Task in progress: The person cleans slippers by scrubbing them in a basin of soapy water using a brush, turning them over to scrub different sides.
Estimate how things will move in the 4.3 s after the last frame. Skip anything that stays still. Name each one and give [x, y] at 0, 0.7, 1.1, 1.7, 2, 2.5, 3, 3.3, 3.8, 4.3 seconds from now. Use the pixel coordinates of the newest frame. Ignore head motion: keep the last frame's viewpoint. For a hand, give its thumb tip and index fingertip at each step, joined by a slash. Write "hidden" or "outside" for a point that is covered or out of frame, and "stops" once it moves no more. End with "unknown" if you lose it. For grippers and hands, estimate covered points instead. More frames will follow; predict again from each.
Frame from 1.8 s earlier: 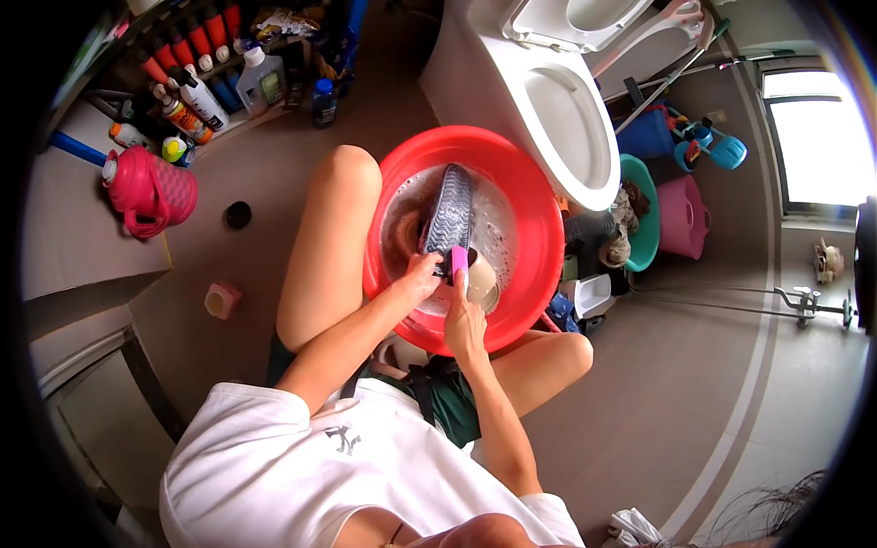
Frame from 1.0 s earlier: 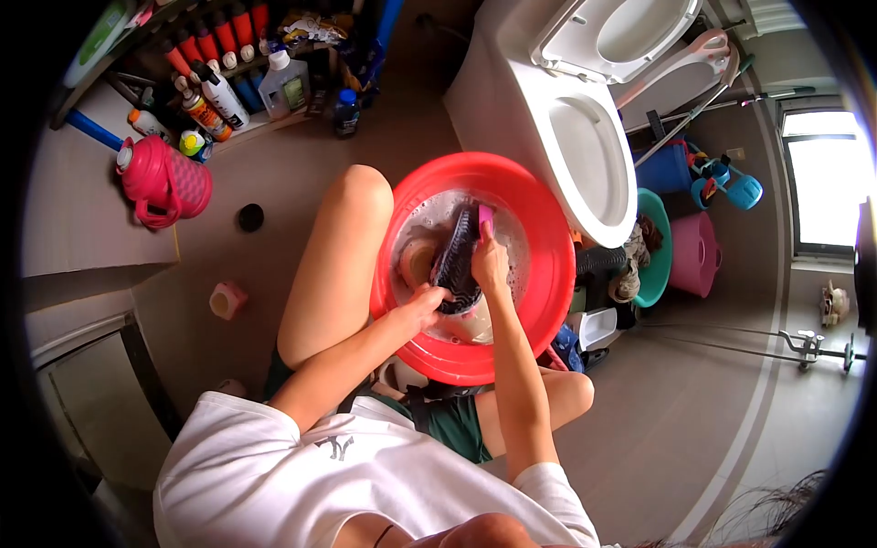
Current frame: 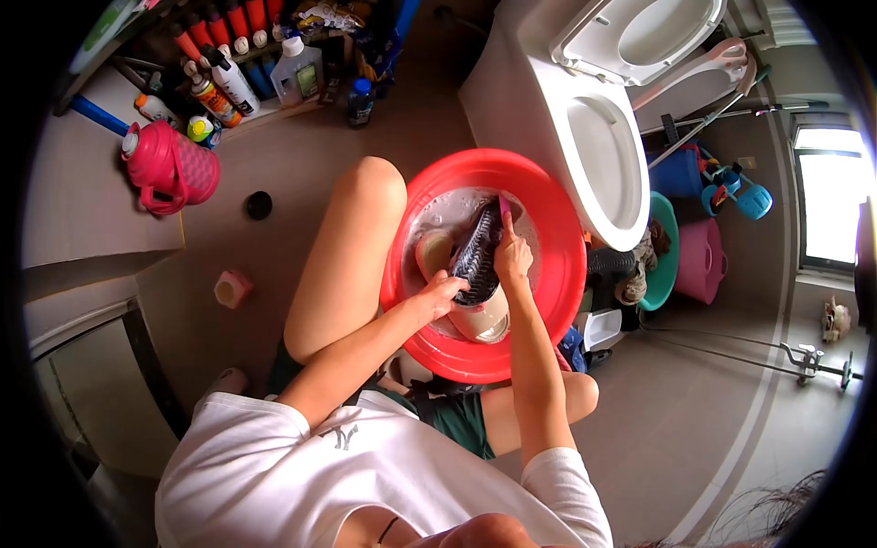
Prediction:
dark navy slipper: [478, 251] [508, 247] [502, 256] [482, 292] [480, 297] [477, 277] [469, 258] [466, 256] stops
pink scrub brush: [506, 215] [522, 307] [565, 318] [531, 308] [516, 304] [520, 286] [524, 291] [527, 277] [477, 275] [498, 215]
left hand: [468, 288]/[477, 279] [463, 269]/[460, 251] [461, 240]/[464, 235] [458, 239]/[459, 240] [473, 250]/[481, 249] [471, 285]/[454, 247] [459, 279]/[456, 264] [457, 278]/[455, 264] [459, 285]/[464, 262] [464, 283]/[462, 260]
right hand: [506, 238]/[508, 210] [510, 337]/[532, 310] [545, 341]/[571, 324] [503, 331]/[518, 319] [495, 319]/[500, 323] [505, 303]/[506, 303] [508, 301]/[511, 304] [511, 294]/[529, 276] [471, 314]/[484, 279] [493, 229]/[498, 209]

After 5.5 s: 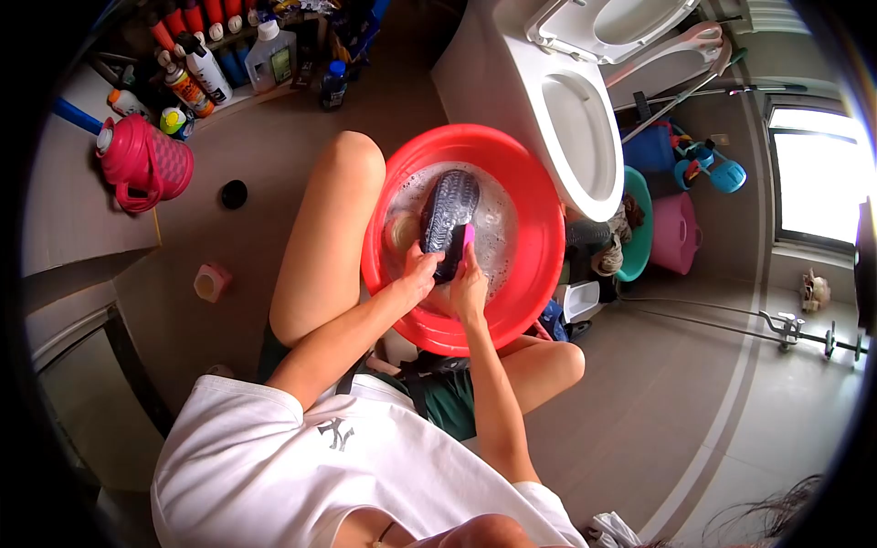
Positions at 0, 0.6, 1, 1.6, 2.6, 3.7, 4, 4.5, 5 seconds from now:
dark navy slipper: [448, 222] [449, 226] [452, 229] [447, 230] [461, 220] [465, 225] [469, 221] [455, 225] [449, 234]
pink scrub brush: [467, 241] [483, 196] [450, 251] [474, 189] [452, 206] [463, 245] [470, 267] [473, 257] [465, 263]
left hand: [442, 256]/[437, 241] [447, 256]/[445, 237] [441, 260]/[447, 245] [446, 258]/[442, 238] [442, 259]/[432, 233] [453, 258]/[456, 230] [460, 263]/[472, 229] [455, 265]/[461, 237] [454, 215]/[445, 222]
right hand: [463, 263]/[469, 243] [480, 207]/[484, 194] [453, 283]/[454, 253] [469, 201]/[473, 184] [458, 230]/[456, 199] [469, 280]/[468, 245] [464, 302]/[474, 269] [464, 283]/[480, 258] [454, 301]/[470, 269]

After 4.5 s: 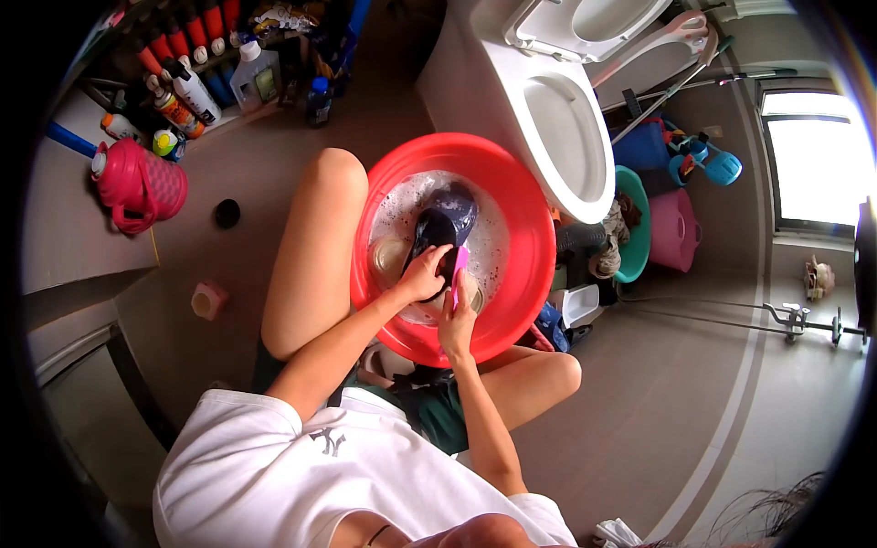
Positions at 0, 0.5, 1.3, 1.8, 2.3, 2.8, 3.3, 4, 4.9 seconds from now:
dark navy slipper: [441, 236] [435, 244] [430, 249] [429, 250] [423, 244] [425, 243] [425, 244] [418, 237] [421, 218]
pink scrub brush: [459, 267] [450, 274] [458, 194] [450, 258] [440, 272] [439, 182] [445, 259] [437, 288] [464, 236]
left hand: [442, 275]/[448, 247] [438, 225]/[431, 233] [439, 239]/[434, 254] [434, 239]/[438, 255] [418, 232]/[426, 246] [422, 228]/[421, 247] [420, 227]/[423, 245] [408, 233]/[417, 240] [414, 226]/[435, 235]
right hand: [450, 293]/[465, 267] [441, 312]/[454, 279] [457, 207]/[462, 189] [447, 296]/[456, 263] [435, 309]/[446, 276] [442, 195]/[443, 173] [448, 294]/[451, 262] [435, 328]/[444, 294] [471, 255]/[473, 232]

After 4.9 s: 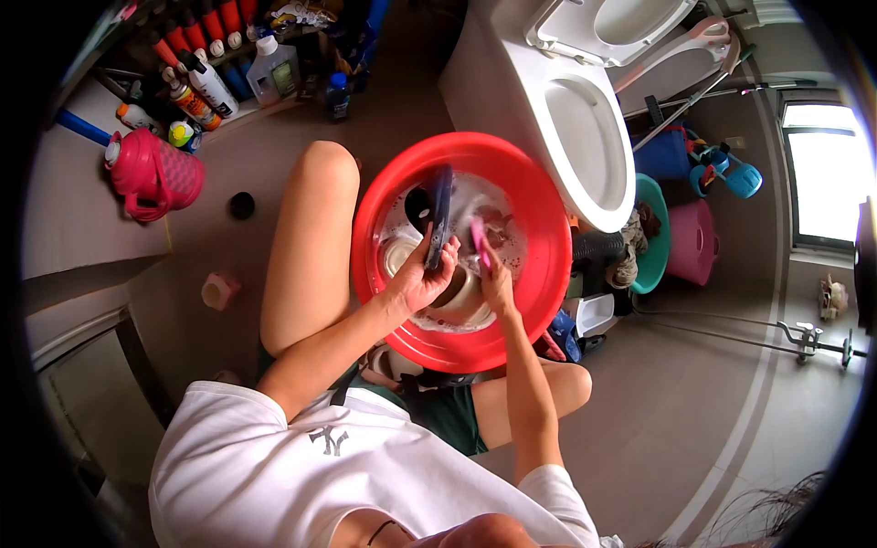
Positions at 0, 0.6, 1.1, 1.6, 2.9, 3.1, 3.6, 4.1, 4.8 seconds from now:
dark navy slipper: [434, 219] [450, 234] [447, 237] [447, 238] [468, 255] [464, 250] [467, 246] [461, 252] [458, 258]
pink scrub brush: [480, 240] [455, 289] [473, 278] [471, 276] [466, 302] [449, 308] [447, 284] [454, 274] [477, 215]
left hand: [428, 227]/[449, 237] [457, 256]/[463, 265] [452, 272]/[442, 269] [444, 272]/[437, 266] [451, 234]/[468, 247] [450, 226]/[465, 250] [449, 231]/[459, 239] [439, 250]/[453, 249] [457, 266]/[447, 252]
right hand: [485, 259]/[489, 236] [442, 333]/[459, 300] [466, 300]/[479, 278] [458, 302]/[472, 279] [449, 339]/[467, 311] [443, 349]/[451, 320] [435, 330]/[447, 293] [454, 309]/[459, 275] [479, 221]/[481, 208]

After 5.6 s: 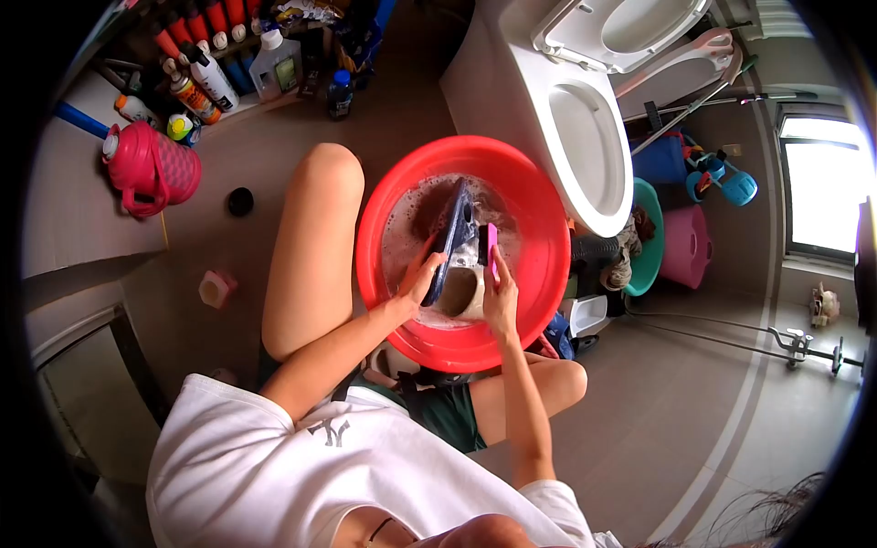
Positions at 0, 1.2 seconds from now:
pink scrub brush: [489, 248] [468, 196]
right hand: [489, 269]/[496, 245] [463, 224]/[471, 198]

